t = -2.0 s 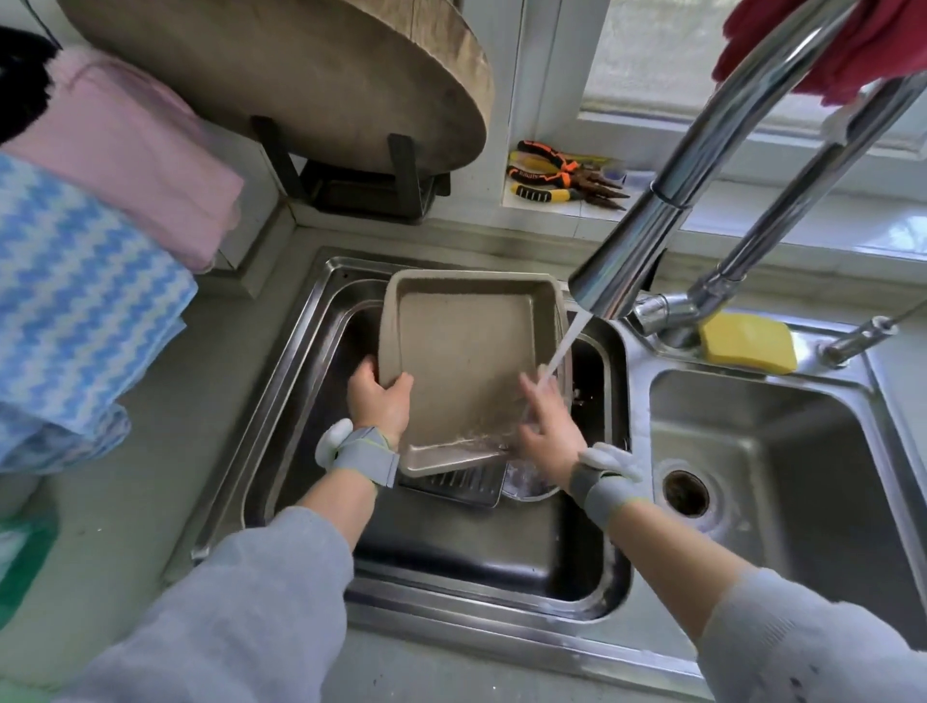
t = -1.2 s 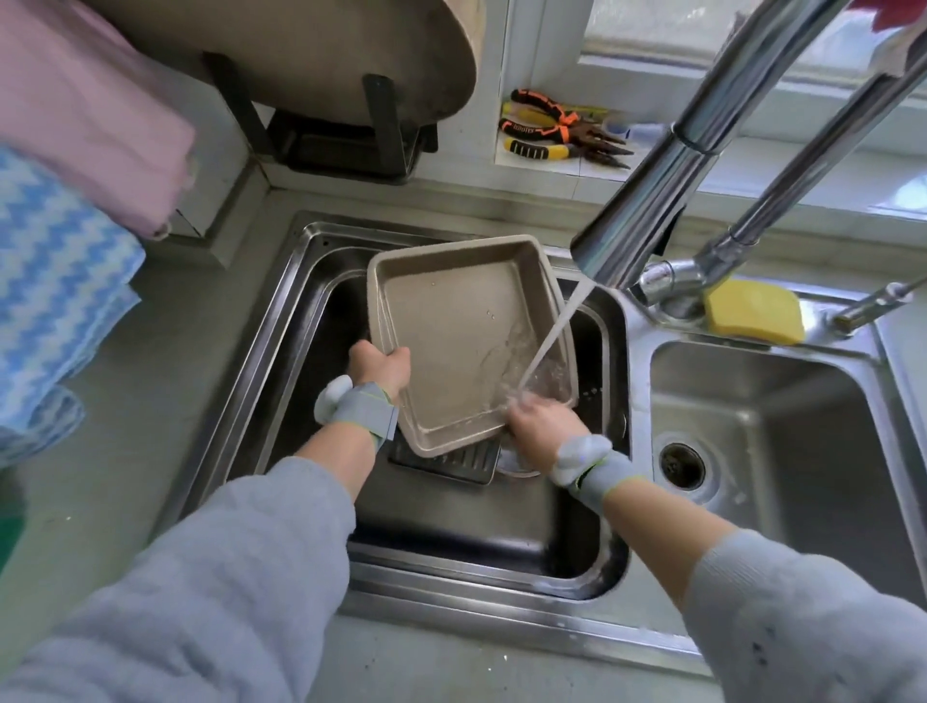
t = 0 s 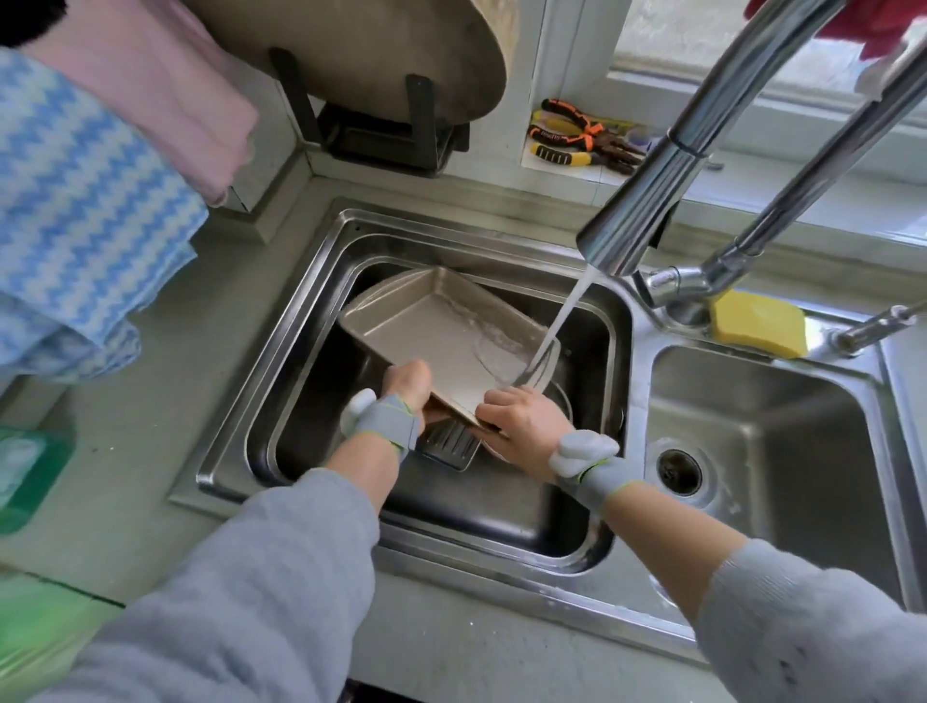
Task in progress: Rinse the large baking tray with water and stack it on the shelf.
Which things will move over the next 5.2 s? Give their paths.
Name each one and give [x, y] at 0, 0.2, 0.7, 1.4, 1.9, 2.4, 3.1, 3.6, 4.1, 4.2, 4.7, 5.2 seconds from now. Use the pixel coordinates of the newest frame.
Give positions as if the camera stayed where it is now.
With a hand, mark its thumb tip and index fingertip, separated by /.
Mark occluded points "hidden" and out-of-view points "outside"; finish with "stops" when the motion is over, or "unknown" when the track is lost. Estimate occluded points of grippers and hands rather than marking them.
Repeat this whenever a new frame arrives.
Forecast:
large square baking tray: [452, 341] [454, 343] [453, 359] [467, 346] [459, 359] [475, 408] [489, 416] [461, 333] [498, 361] [526, 373] [518, 387] [524, 425]
left hand: [423, 381]/[432, 364] [420, 390]/[434, 372] [394, 384]/[402, 370] [425, 374]/[417, 372] [395, 381]/[393, 373] [412, 374]/[395, 396] [423, 388]/[418, 403] [423, 309]/[412, 265] [488, 385]/[504, 320] [526, 404]/[523, 339] [544, 337]/[523, 295] [538, 339]/[537, 320]
right hand: [474, 427]/[488, 431] [536, 405]/[519, 384] [540, 422]/[527, 402] [443, 429]/[457, 424] [494, 404]/[506, 431] [492, 456]/[476, 417] [451, 405]/[443, 362] [475, 354]/[479, 381] [509, 313]/[497, 325] [530, 328]/[516, 341] [557, 299]/[530, 315] [576, 313]/[544, 342]

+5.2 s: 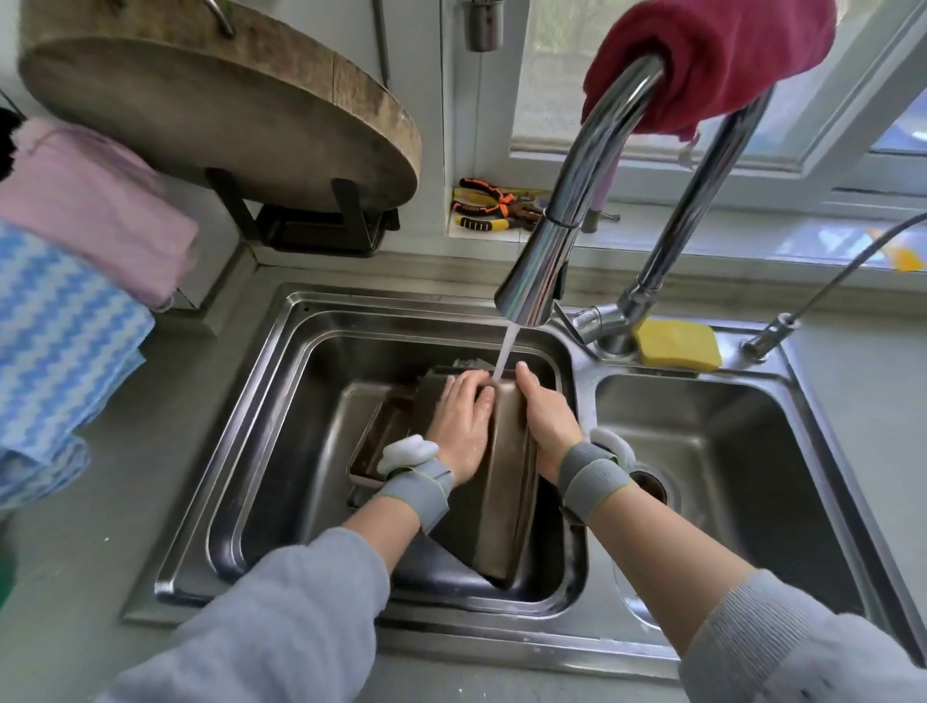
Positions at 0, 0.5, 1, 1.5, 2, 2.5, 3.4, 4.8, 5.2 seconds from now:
large square baking tray: [485, 471] [485, 478] [490, 446] [435, 417] [484, 416] [477, 430] [451, 402] [453, 435] [435, 439]
left hand: [485, 388]/[483, 370] [467, 371]/[450, 363] [430, 373]/[425, 415] [349, 376]/[365, 408] [412, 370]/[425, 399] [446, 375]/[456, 406] [406, 371]/[417, 395] [389, 393]/[395, 428] [349, 397]/[362, 440]
right hand: [513, 359]/[492, 389] [560, 370]/[536, 389] [596, 358]/[576, 384] [478, 373]/[516, 352] [492, 359]/[517, 334] [484, 419]/[497, 394] [457, 426]/[458, 389] [436, 424]/[437, 387] [494, 382]/[501, 406]

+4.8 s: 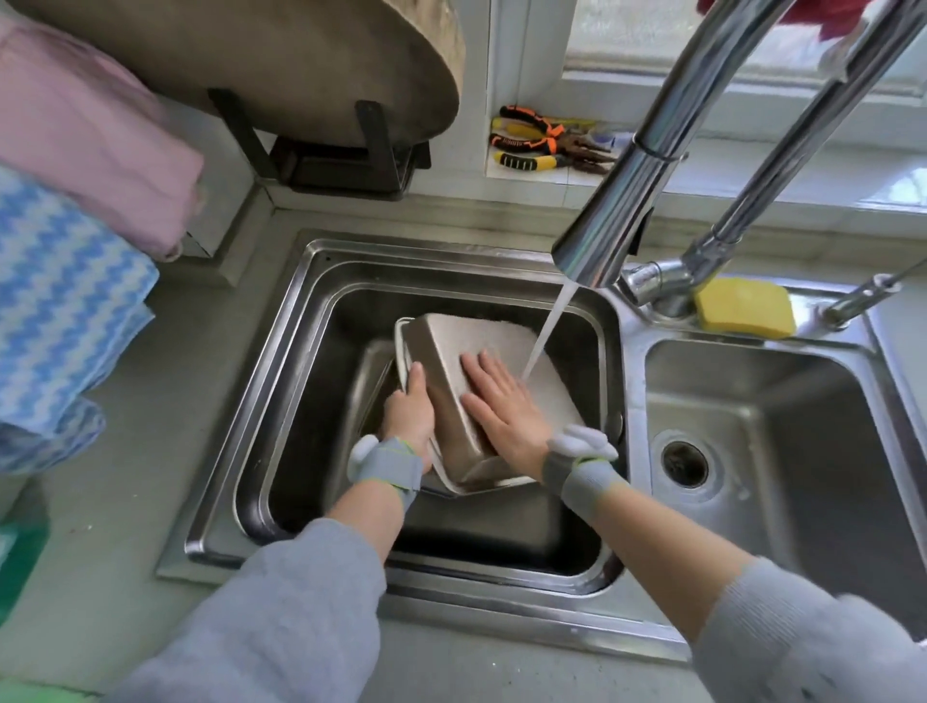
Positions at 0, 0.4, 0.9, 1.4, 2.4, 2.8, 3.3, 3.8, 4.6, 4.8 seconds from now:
large square baking tray: [485, 403] [467, 406] [493, 395] [509, 404] [487, 410] [508, 402] [402, 378] [426, 460] [461, 495] [488, 519]
left hand: [418, 356]/[423, 392] [374, 360]/[388, 404] [448, 358]/[411, 369] [544, 422]/[503, 364] [393, 421]/[396, 454] [440, 471]/[433, 448] [312, 419]/[297, 422] [416, 429]/[388, 444] [385, 476]/[379, 483] [416, 506]/[394, 491]
right hand: [469, 392]/[469, 351] [534, 348]/[538, 372] [557, 336]/[549, 360] [523, 356]/[514, 357] [581, 405]/[590, 400] [606, 409]/[614, 406] [441, 385]/[457, 379] [422, 375]/[417, 391] [567, 449]/[581, 466] [576, 490]/[595, 486]

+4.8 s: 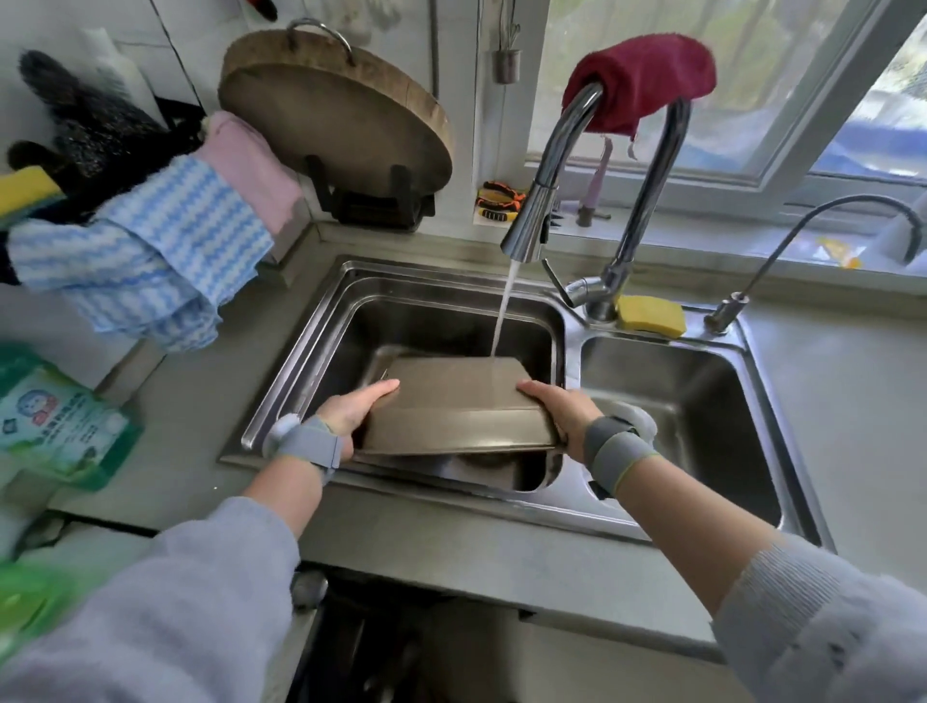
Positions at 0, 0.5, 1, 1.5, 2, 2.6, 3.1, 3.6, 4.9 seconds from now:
large square baking tray: [456, 406] [486, 415] [501, 447] [533, 495] outside outside outside outside outside
left hand: [411, 377]/[395, 397] [426, 377]/[404, 398] [438, 400]/[431, 414] [468, 418]/[461, 439] [795, 409]/[741, 409] outside outside outside [880, 434]/[867, 446]
right hand: [511, 378]/[530, 397] [544, 398]/[555, 416] [563, 421]/[571, 436] [591, 448]/[593, 462] outside outside outside outside outside

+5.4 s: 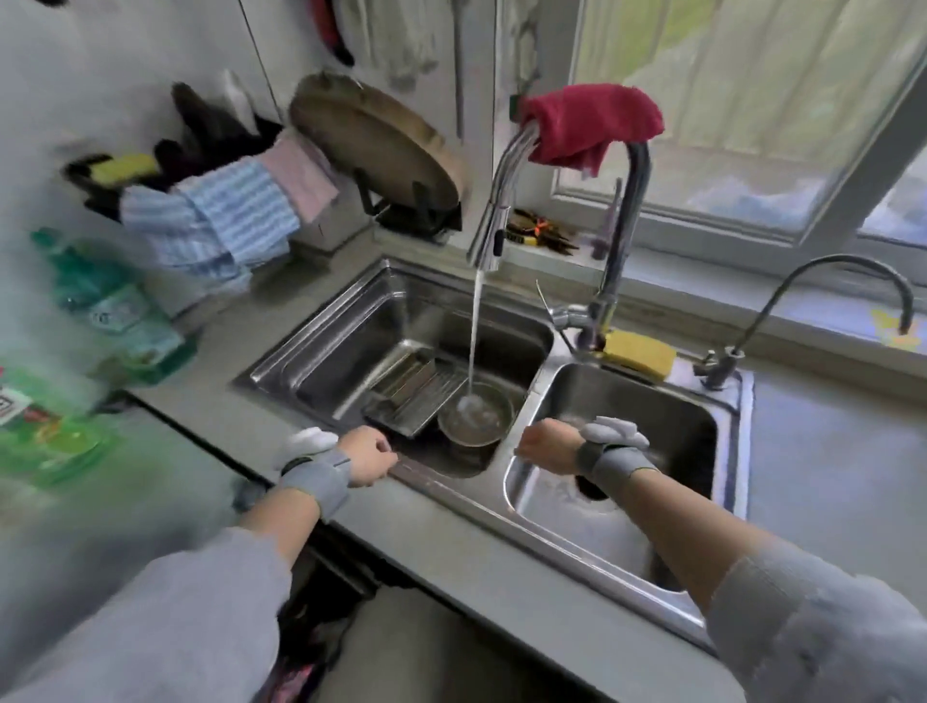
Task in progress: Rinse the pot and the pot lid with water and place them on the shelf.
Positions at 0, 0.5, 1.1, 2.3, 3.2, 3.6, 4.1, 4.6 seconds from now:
round metal pot: [475, 416] [475, 416] [472, 410] [448, 356] [434, 366] [430, 389] stops
flat round pot lid: hidden [472, 411] [472, 411] [456, 370] [446, 382] [469, 378] [456, 387] [467, 376]
left hand: [390, 455]/[388, 468] [398, 407]/[393, 409] [420, 426]/[413, 425] [449, 352]/[446, 375] [431, 365]/[442, 378] [431, 394]/[429, 396] [433, 357]/[445, 367] [441, 348]/[460, 359]
right hand: [520, 445]/[527, 452] [454, 425]/[461, 428] [450, 444]/[449, 447] [421, 373]/[422, 371] [428, 368]/[442, 385] [472, 365]/[469, 373] [475, 374]/[481, 376] [450, 365]/[460, 346]

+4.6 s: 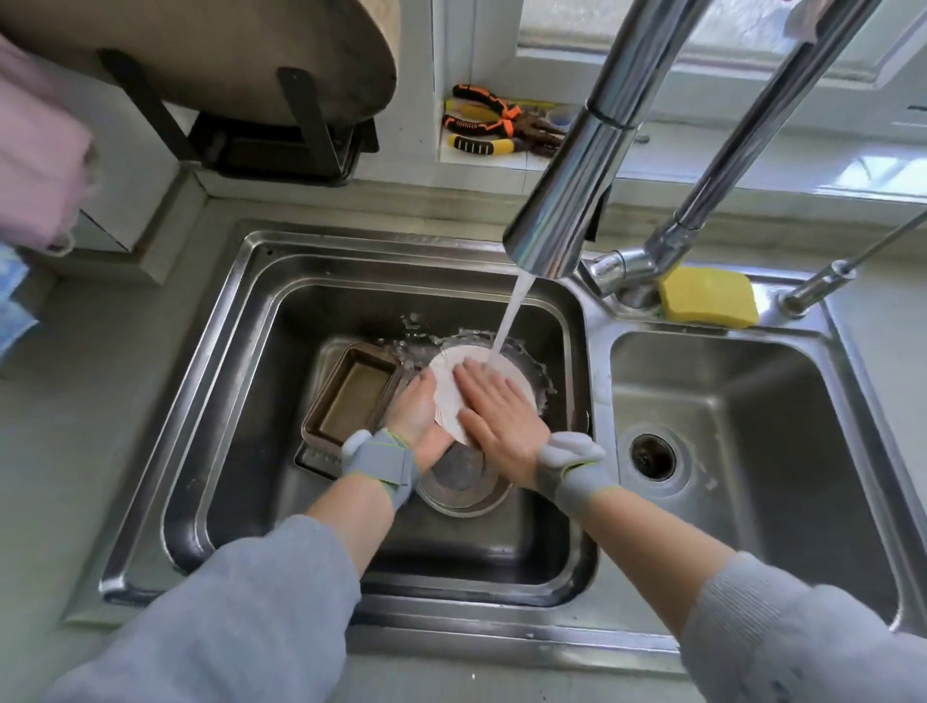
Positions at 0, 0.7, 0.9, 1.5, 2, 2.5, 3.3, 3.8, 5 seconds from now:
round metal pot: [463, 475] [463, 475] [463, 475] [463, 475] [455, 454] [445, 417] [464, 381] [448, 364] [484, 381]
flat round pot lid: [478, 394] [465, 389] [447, 365] [474, 391] [354, 425] [358, 435] [396, 421] [425, 438] [464, 459]
left hand: [431, 373]/[457, 373] [449, 333]/[472, 378] [426, 340]/[460, 364] [442, 362]/[480, 367] [336, 400]/[329, 390] [333, 417]/[332, 382] [374, 409]/[394, 389] [395, 381]/[389, 392] [429, 407]/[425, 418]
right hand: [463, 403]/[460, 361] [486, 372]/[469, 358] [449, 406]/[425, 366] [479, 381]/[482, 346] [446, 520]/[457, 499] [458, 420]/[455, 419] [459, 366]/[473, 373] [470, 395]/[477, 421] [460, 388]/[471, 345]

